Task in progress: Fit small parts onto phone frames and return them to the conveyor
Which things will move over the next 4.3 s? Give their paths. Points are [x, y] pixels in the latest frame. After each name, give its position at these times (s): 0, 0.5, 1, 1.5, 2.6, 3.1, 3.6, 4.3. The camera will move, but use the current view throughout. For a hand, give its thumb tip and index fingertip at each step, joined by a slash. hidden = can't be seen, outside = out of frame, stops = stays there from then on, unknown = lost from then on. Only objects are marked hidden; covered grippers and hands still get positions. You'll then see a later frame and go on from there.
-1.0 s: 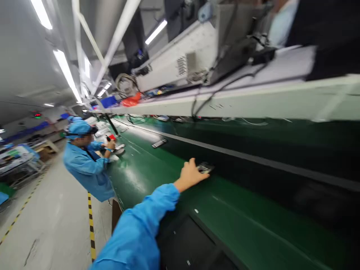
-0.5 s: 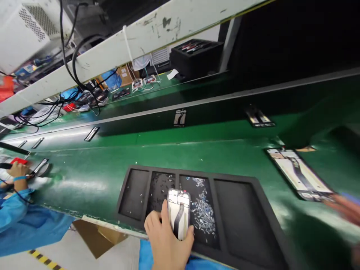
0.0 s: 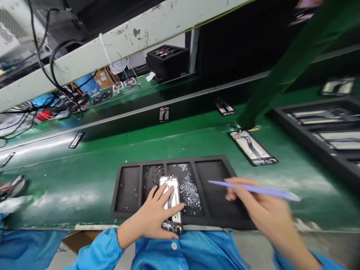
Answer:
phone frame with black flex cable: [170, 203] [174, 201] [174, 200] [174, 200] [174, 199] [174, 199] [174, 194] [175, 194]
purple tweezers: [256, 190] [201, 161] [203, 160] [203, 160] [200, 160] [199, 167] [174, 153] [167, 159]
left hand: [175, 243]/[183, 205] [179, 233]/[185, 196] [182, 225]/[184, 195] [181, 220]/[185, 197] [181, 228]/[184, 194] [183, 229]/[184, 195] [185, 220]/[181, 184] [183, 214]/[181, 186]
right hand: [233, 185]/[224, 191] [192, 160]/[193, 164] [194, 161]/[193, 162] [195, 161]/[194, 163] [192, 162]/[191, 163] [192, 169]/[186, 165] [163, 154]/[170, 161] [158, 161]/[163, 166]

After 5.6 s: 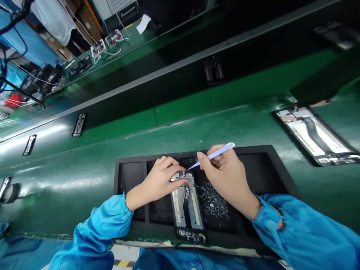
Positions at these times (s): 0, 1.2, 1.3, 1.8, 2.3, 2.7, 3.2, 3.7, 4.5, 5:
phone frame with black flex cable: [187, 206] [189, 200] [190, 200] [182, 199] [181, 203] [185, 204] [187, 203] [192, 204] stops
purple tweezers: [212, 155] [169, 163] [168, 163] [178, 154] [183, 160] [180, 161] [194, 141] [199, 141] [204, 136] [206, 132]
left hand: [190, 182]/[185, 171] [210, 248]/[207, 212] [210, 248]/[208, 213] [199, 235]/[200, 217] [167, 171]/[171, 173] [172, 174]/[176, 176] [173, 173]/[174, 173] [172, 175]/[172, 174] [175, 172]/[169, 172] [172, 166]/[169, 172]
right hand: [197, 154]/[207, 156] [161, 165]/[159, 165] [161, 166]/[158, 165] [169, 157]/[168, 163] [172, 164]/[180, 171] [170, 163]/[180, 171] [184, 141]/[191, 153] [189, 142]/[189, 149] [195, 138]/[196, 148] [198, 134]/[199, 143]

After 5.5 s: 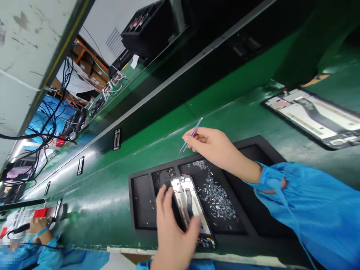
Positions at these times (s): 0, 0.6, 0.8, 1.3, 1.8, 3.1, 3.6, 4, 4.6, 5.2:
phone frame with black flex cable: [191, 208] [150, 133] [148, 118] [154, 124] stops
phone frame with black flex cable: [117, 139] [117, 139] [117, 139] [124, 135] [128, 134] [206, 207] stops
purple tweezers: [191, 135] [224, 148] [229, 163] [236, 180] [235, 185] [181, 169] [182, 172] [182, 168] [183, 166] [187, 171]
left hand: [187, 211]/[169, 188] [159, 136]/[145, 121] [160, 121]/[147, 110] [126, 135]/[118, 135] [132, 138]/[119, 135] [226, 247]/[198, 196] [217, 237]/[198, 197] stops
right hand: [182, 138]/[184, 141] [209, 149]/[203, 149] [214, 169]/[209, 167] [230, 180]/[216, 174] [234, 185]/[216, 180] [174, 172]/[175, 177] [175, 176]/[175, 180] [176, 171]/[175, 177] [172, 175]/[176, 176] [177, 178]/[177, 178]

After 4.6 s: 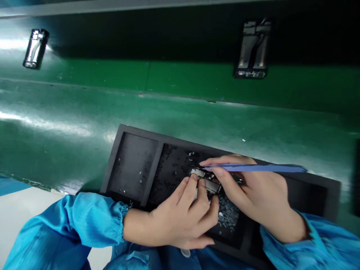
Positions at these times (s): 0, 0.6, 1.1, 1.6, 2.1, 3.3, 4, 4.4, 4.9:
phone frame with black flex cable: [202, 198] [203, 198] [203, 199] [196, 202] [194, 213] [216, 230] [222, 231] [210, 225] [199, 215]
purple tweezers: [253, 168] [254, 178] [252, 176] [214, 170] [203, 187] [268, 163] [245, 164] [243, 163] [285, 157]
left hand: [216, 240]/[216, 199] [215, 239]/[216, 199] [214, 238]/[216, 198] [222, 263]/[221, 221] [207, 242]/[213, 235] [197, 164]/[196, 169] [195, 168]/[196, 168] [199, 164]/[191, 164] [195, 159]/[189, 155]
right hand: [213, 167]/[207, 165] [212, 171]/[206, 168] [211, 168]/[206, 163] [196, 168]/[188, 165] [188, 182]/[178, 181] [251, 164]/[238, 181] [231, 165]/[218, 170] [231, 164]/[219, 169] [279, 144]/[249, 152]

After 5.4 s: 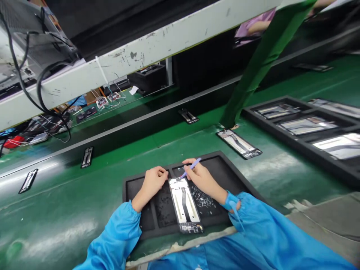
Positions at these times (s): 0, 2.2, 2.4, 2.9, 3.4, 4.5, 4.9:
phone frame with black flex cable: [184, 205] [148, 135] [149, 133] [167, 132] stops
phone frame with copper patch: [238, 143] [214, 183] [189, 206] [191, 216] [193, 218] [190, 211] [191, 214]
purple tweezers: [190, 169] [234, 184] [204, 206] [207, 180] [195, 177] [186, 167] [185, 166]
left hand: [171, 175]/[168, 173] [160, 133]/[153, 131] [162, 129]/[156, 126] [184, 197]/[179, 188] [179, 185]/[179, 189] [205, 218]/[200, 206] [216, 243]/[215, 229]
right hand: [183, 166]/[182, 165] [217, 194]/[221, 185] [189, 216]/[194, 208] [195, 174]/[187, 180] [183, 178]/[189, 183] [180, 172]/[182, 175] [178, 172]/[181, 176]

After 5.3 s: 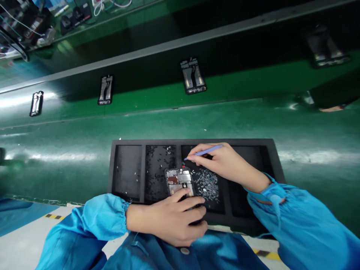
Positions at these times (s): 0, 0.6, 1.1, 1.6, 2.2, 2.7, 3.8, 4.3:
purple tweezers: [202, 152] [207, 150] [204, 150] [198, 184] [192, 191] [182, 173] [177, 159] [174, 162]
right hand: [188, 156]/[189, 159] [190, 154]/[191, 158] [187, 154]/[189, 159] [184, 178]/[180, 177] [183, 185]/[173, 183] [173, 177]/[167, 175] [167, 161]/[167, 164] [165, 164]/[165, 169]

